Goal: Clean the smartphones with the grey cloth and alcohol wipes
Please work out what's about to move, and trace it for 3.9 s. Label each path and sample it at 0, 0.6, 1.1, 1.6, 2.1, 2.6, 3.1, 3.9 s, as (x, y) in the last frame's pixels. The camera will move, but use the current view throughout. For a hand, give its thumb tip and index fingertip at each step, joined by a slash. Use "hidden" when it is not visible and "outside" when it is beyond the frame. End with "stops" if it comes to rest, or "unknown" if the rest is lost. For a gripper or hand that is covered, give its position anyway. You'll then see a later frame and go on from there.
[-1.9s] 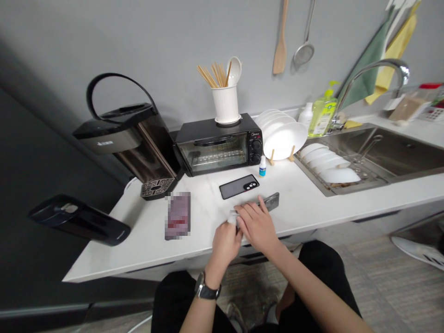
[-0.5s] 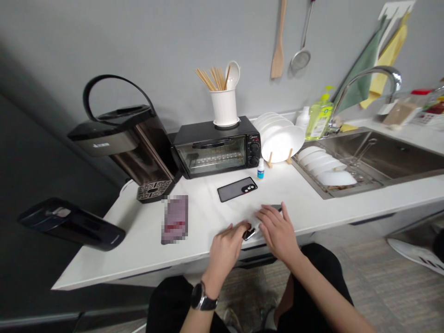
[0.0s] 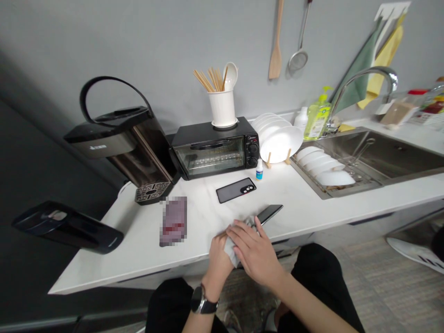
dark grey smartphone: (261, 219) (256, 211) (250, 218) (251, 216) (248, 207) (255, 199) (248, 210) (250, 214)
white alcohol wipe: (232, 249) (227, 237) (255, 207) (259, 198) (261, 202) (262, 195) (245, 199) (244, 208)
left hand: (235, 239)/(240, 236) (236, 237)/(239, 236) (242, 230)/(241, 231) (241, 229)/(239, 230) (241, 212)/(240, 214) (255, 205)/(255, 192) (254, 221)/(256, 208) (255, 219)/(257, 217)
right hand: (238, 243)/(229, 230) (236, 231)/(228, 225) (258, 203)/(252, 204) (263, 194)/(258, 199) (266, 193)/(257, 201) (265, 193)/(257, 194) (250, 199)/(242, 202) (243, 199)/(246, 207)

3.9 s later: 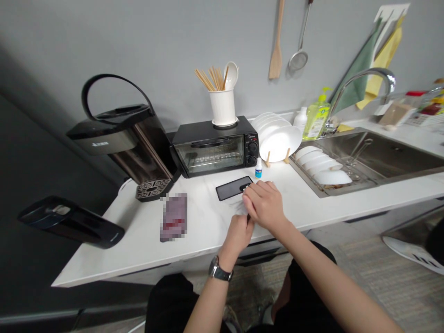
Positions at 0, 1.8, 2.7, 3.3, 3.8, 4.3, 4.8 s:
dark grey smartphone: (248, 212) (247, 213) (247, 210) (248, 213) (250, 201) (248, 214) (248, 212)
white alcohol wipe: (242, 205) (242, 210) (237, 204) (240, 213) (258, 205) (239, 206) (244, 206)
left hand: (253, 217)/(255, 215) (251, 217)/(255, 216) (250, 217)/(253, 210) (252, 217)/(256, 211) (255, 213)/(254, 200) (251, 217)/(255, 210) (251, 217)/(255, 210)
right hand: (241, 196)/(244, 204) (240, 198)/(240, 201) (246, 200)/(241, 198) (240, 196)/(244, 202) (260, 181)/(261, 195) (239, 198)/(241, 204) (252, 198)/(241, 194)

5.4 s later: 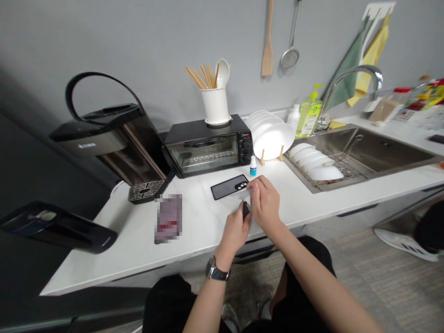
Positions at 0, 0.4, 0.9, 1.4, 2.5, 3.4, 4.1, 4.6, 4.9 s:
white alcohol wipe: (246, 195) (241, 204) (228, 210) (239, 205) (240, 204) (234, 206) (247, 195) (230, 212) (247, 199)
left hand: (248, 213)/(249, 202) (247, 213)/(250, 210) (246, 216)/(250, 212) (247, 216)/(250, 211) (247, 215)/(249, 204) (246, 215)/(249, 213) (247, 214)/(249, 207) stops
right hand: (254, 184)/(246, 191) (240, 186)/(241, 197) (233, 198)/(233, 202) (247, 198)/(239, 200) (241, 186)/(245, 200) (238, 188)/(242, 201) (240, 185)/(246, 198) (231, 204)/(237, 210) (240, 191)/(244, 201)

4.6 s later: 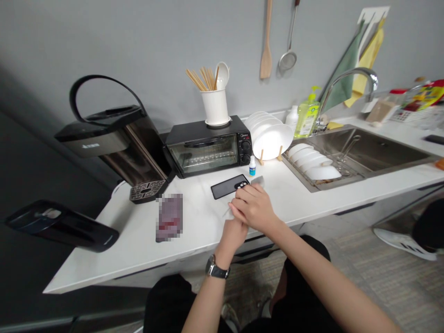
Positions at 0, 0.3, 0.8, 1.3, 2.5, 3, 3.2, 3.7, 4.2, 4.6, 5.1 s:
dark grey smartphone: (246, 204) (247, 204) (253, 206) (253, 204) (256, 205) (252, 208) (255, 205) (255, 204) (252, 206) (260, 201) (261, 201)
white alcohol wipe: (230, 210) (246, 198) (256, 202) (263, 191) (268, 193) (248, 201) (263, 192) (262, 194) (256, 195) (238, 217) (256, 204)
left hand: (246, 216)/(249, 209) (246, 215)/(249, 206) (249, 212)/(255, 206) (252, 210)/(252, 213) (253, 211)/(254, 208) (248, 212)/(250, 214) (252, 211)/(253, 210) (252, 210)/(252, 208) (251, 211)/(251, 210) (241, 216)/(246, 218) (242, 216)/(247, 220)
right hand: (231, 202)/(237, 209) (240, 190)/(243, 200) (266, 198)/(259, 199) (269, 184)/(261, 187) (271, 186)/(263, 189) (252, 199)/(245, 193) (268, 186)/(258, 186) (263, 186)/(255, 183) (258, 190)/(254, 188) (231, 224)/(228, 208) (226, 231)/(226, 210)

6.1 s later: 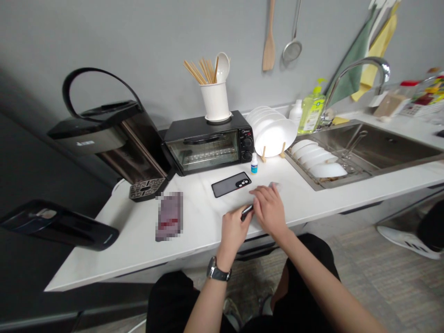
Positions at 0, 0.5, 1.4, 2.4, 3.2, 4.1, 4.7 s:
dark grey smartphone: (251, 207) (253, 205) (251, 206) (259, 197) (249, 211) (249, 207) (253, 193)
white alcohol wipe: (252, 201) (252, 200) (251, 198) (254, 198) hidden (260, 196) (265, 189)
left hand: (249, 211)/(253, 213) (252, 210)/(254, 210) (249, 211)/(252, 213) (242, 214)/(246, 219) (248, 214)/(252, 213) (252, 207)/(249, 205) (255, 199)/(252, 194)
right hand: (254, 199)/(247, 195) (262, 191)/(255, 192) (253, 196)/(246, 194) (231, 212)/(222, 208) (251, 201)/(247, 201) (267, 189)/(254, 199) (273, 179)/(249, 184)

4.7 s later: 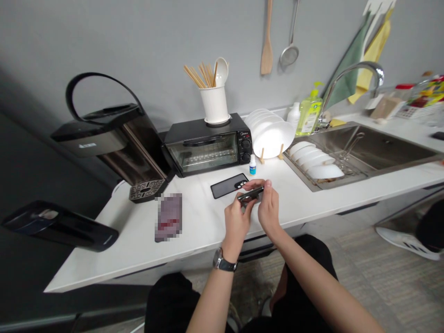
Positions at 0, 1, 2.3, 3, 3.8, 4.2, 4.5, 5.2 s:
dark grey smartphone: (251, 194) (238, 195) hidden (238, 192) (238, 199) (239, 203) (250, 184) (246, 202)
white alcohol wipe: (262, 190) (231, 188) (231, 189) (243, 186) (231, 192) (232, 193) (246, 176) (252, 195)
left hand: (253, 200)/(250, 195) (241, 197)/(241, 190) (239, 198)/(241, 198) (239, 198)/(240, 191) (238, 200)/(240, 194) (239, 200)/(240, 195) (238, 201)/(239, 197) (245, 206)/(247, 201)
right hand: (270, 180)/(247, 185) (237, 182)/(237, 185) (237, 191)/(229, 183) (238, 178)/(238, 183) (233, 185)/(227, 183) (233, 180)/(231, 186) (224, 191)/(226, 196) (245, 188)/(249, 193)

